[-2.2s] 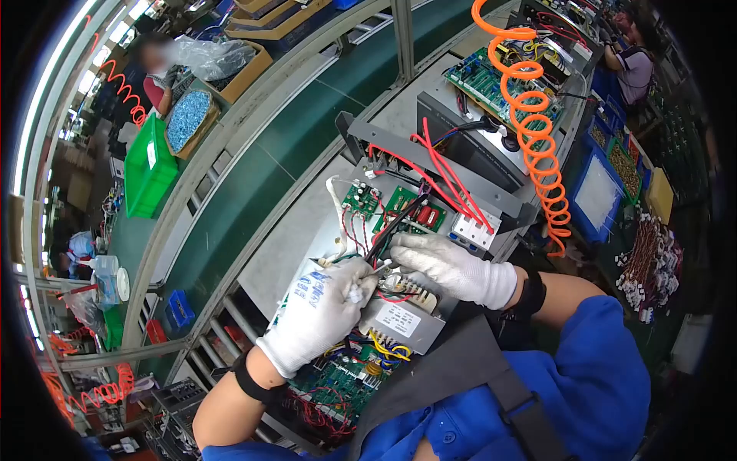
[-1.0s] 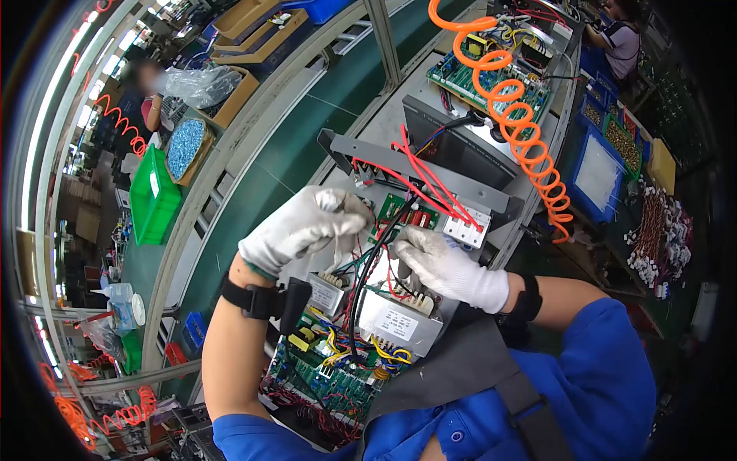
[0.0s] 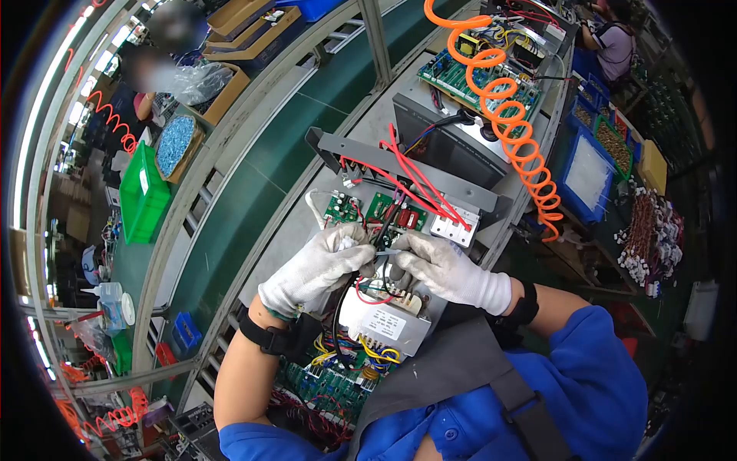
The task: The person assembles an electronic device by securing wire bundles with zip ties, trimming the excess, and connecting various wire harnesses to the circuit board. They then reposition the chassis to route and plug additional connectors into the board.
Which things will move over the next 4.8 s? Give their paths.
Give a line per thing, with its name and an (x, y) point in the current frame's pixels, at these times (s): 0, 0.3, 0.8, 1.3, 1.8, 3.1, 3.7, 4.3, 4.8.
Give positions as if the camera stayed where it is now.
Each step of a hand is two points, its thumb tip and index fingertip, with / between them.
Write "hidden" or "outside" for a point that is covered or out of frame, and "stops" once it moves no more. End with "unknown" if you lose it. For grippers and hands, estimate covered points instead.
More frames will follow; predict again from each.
bunch of white zip ties: (347, 243) (349, 241) (349, 233) (285, 300) (275, 307) (325, 315) (254, 333) (352, 263) (352, 255)
white zip tie: (388, 251) (385, 251) (384, 238) (375, 239) (384, 260) stops
left hand: (374, 245)/(369, 254) (383, 253)/(369, 255) (377, 247)/(358, 242) (367, 259)/(357, 257) (358, 260)/(350, 262) (339, 321)/(324, 315) (360, 288)/(340, 284) (365, 269)/(352, 269) (362, 266)/(351, 272)
right hand: (397, 256)/(391, 261) (390, 266)/(392, 267) (403, 236)/(396, 243) (379, 218)/(381, 235) (481, 225)/(466, 218) (401, 191)/(381, 185) (390, 274)/(364, 261) (380, 239)/(373, 234) (377, 259)/(376, 251)

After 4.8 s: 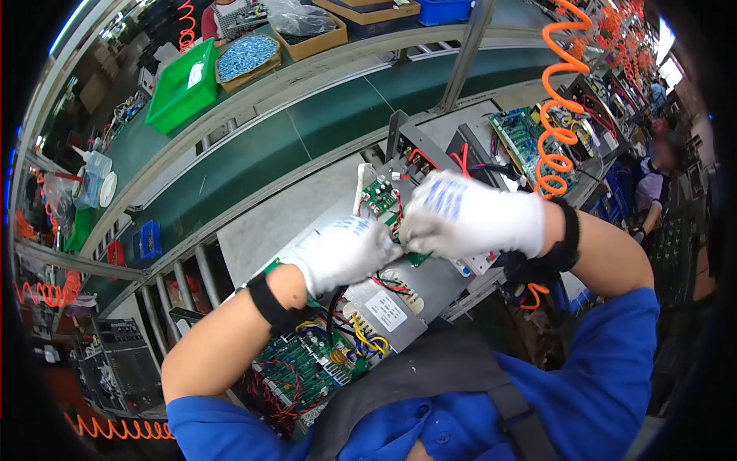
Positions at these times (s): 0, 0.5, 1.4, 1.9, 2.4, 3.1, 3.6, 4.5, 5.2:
bunch of white zip ties: (386, 236) (318, 179) (287, 152) (293, 204) (258, 185) (302, 170) (331, 192) (339, 280) (349, 204)
white zip tie: hidden (331, 168) (346, 163) (356, 177) (323, 146) (329, 140) (379, 205) (358, 211) (374, 209)
left hand: (393, 250)/(376, 252) (334, 202)/(342, 216) (314, 158)/(325, 170) (287, 208)/(294, 201) (278, 193)/(274, 200) (313, 175)/(318, 187) (337, 205)/(342, 229) (336, 286)/(351, 269) (355, 219)/(344, 229)
right hand: (419, 248)/(418, 241) (346, 174)/(345, 155) (354, 149)/(358, 149) (367, 188)/(369, 183) (339, 143)/(338, 141) (335, 150)/(328, 146) (382, 205)/(390, 224) (357, 218)/(364, 232) (374, 219)/(372, 223)

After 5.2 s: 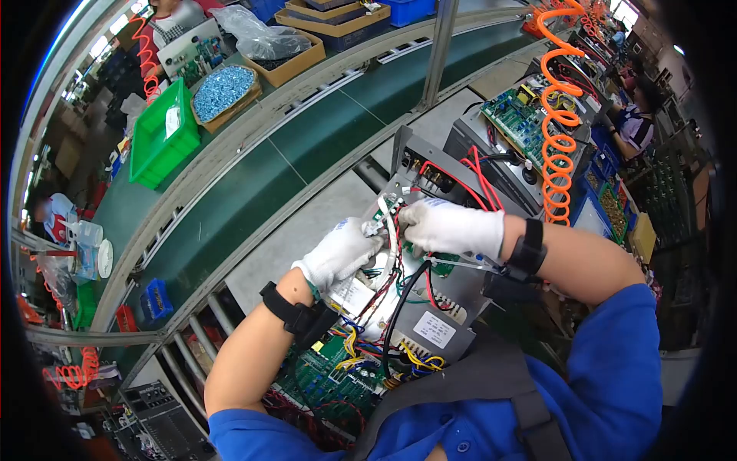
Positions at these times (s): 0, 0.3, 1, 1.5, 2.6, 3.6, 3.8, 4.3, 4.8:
bunch of white zip ties: (371, 228) (359, 229) (354, 221) (374, 217) (366, 221) (368, 220) (360, 223) (360, 223) (364, 220)
left hand: (380, 242)/(371, 255) (377, 245)/(367, 254) (376, 242)/(369, 246) (403, 232)/(399, 237) (395, 236)/(391, 241) (396, 238)/(391, 245) (389, 237)/(385, 246) (388, 238)/(384, 244) (394, 237)/(389, 238)
right hand: (402, 239)/(398, 242) (404, 242)/(399, 234) (405, 240)/(401, 237) (414, 230)/(409, 226) (415, 233)/(404, 226) (412, 236)/(405, 229) (417, 233)/(409, 224) (413, 234)/(405, 224) (409, 236)/(415, 228)

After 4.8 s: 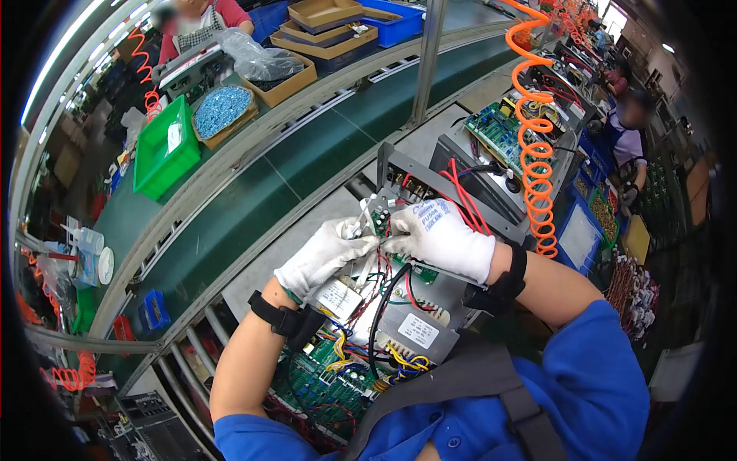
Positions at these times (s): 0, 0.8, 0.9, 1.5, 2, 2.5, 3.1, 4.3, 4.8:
bunch of white zip ties: (350, 228) (293, 328) (299, 326) (289, 309) (358, 237) (375, 245) (257, 258) (351, 313) (336, 315)
white zip tie: (382, 241) (379, 232) (383, 232) (393, 227) (364, 211) (352, 217) (370, 225) stops
white zip tie: hidden hidden hidden hidden hidden hidden hidden (371, 297) (355, 293)
left hand: (378, 243)/(374, 245) (357, 293)/(358, 252) (362, 293)/(366, 231) (361, 291)/(373, 232) (372, 251)/(365, 263) (383, 245)/(371, 247) (265, 268)/(270, 258) (355, 312)/(358, 305) (339, 308)/(349, 308)
right hand: (392, 243)/(398, 236) (384, 215)/(386, 221) (385, 221)/(395, 229) (371, 218)/(381, 223) (376, 233)/(376, 230) (364, 229)/(370, 228) (405, 173)/(386, 180) (406, 252)/(404, 249) (392, 277)/(380, 272)

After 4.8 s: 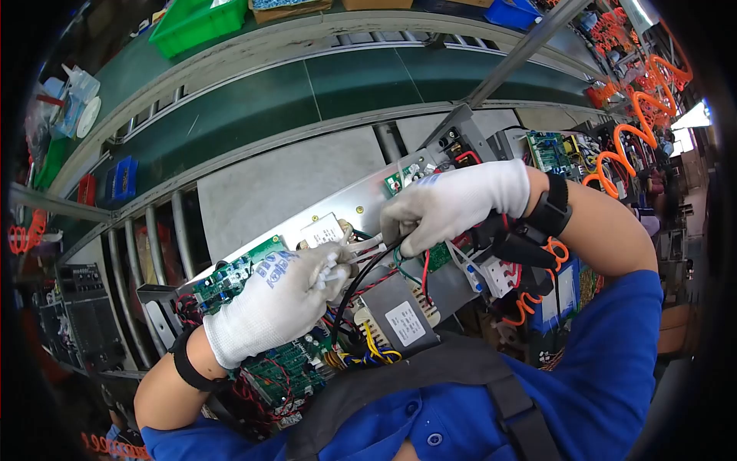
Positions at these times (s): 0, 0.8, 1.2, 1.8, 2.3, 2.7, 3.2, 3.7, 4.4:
bunch of white zip ties: (328, 272) (352, 273) (358, 277) (362, 277) (229, 254) (361, 299) (322, 283) (363, 293) (334, 236)
white zip tie: (363, 256) (386, 269) (385, 270) (380, 267) (354, 288) (397, 282) (359, 249) (385, 272) (351, 227)
left hand: (337, 267)/(346, 269) (359, 275)/(375, 262) (353, 277)/(367, 267) (358, 271)/(368, 265) (320, 275)/(342, 260) (364, 289)/(374, 283) (347, 269)/(355, 262) (355, 288)/(366, 271) (324, 225)/(328, 214)
right hand: (410, 255)/(394, 240) (410, 238)/(396, 227) (372, 227)/(376, 223) (405, 280)/(402, 247) (397, 263)/(398, 248) (391, 262)/(387, 250) (396, 257)/(392, 245) (385, 262)/(382, 258) (400, 265)/(376, 249)

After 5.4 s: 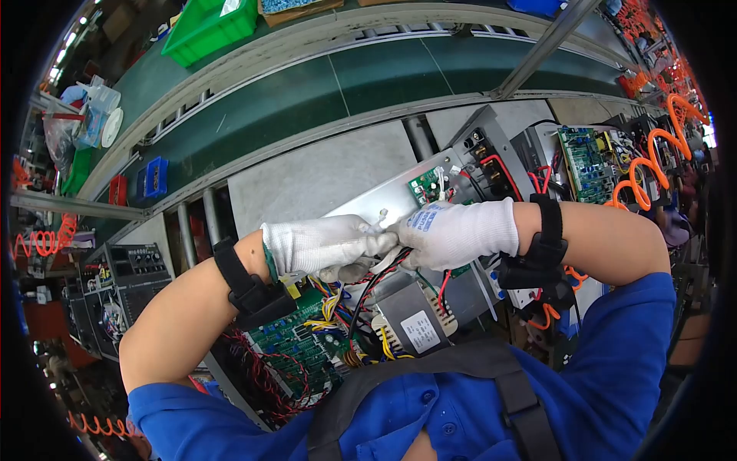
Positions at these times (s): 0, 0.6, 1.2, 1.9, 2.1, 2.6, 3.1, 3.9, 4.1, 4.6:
bunch of white zip ties: (371, 232) (379, 240) (376, 240) (339, 238) (346, 244) (350, 242) (353, 244) (377, 259) (377, 257) (371, 255)
white zip tie: (382, 221) (397, 245) (393, 248) (389, 263) (394, 258) (392, 266) (390, 264) (398, 246) (390, 254) (385, 250)
left hand: (395, 242)/(372, 274) (400, 269)/(377, 276) (395, 263)/(377, 275) (365, 254)/(381, 268) (374, 265)/(384, 272) (377, 260)/(371, 273) (381, 260)/(374, 277) (390, 282)/(374, 277) (385, 277)/(383, 266) (385, 271)/(369, 269)
right hand: (410, 267)/(408, 247) (420, 269)/(424, 264) (413, 277)/(423, 265) (398, 274)/(405, 273) (406, 270)/(405, 267) (408, 270)/(404, 266) (401, 271)/(405, 268) (414, 247)/(400, 233) (410, 260)/(406, 247) (404, 285)/(387, 264)

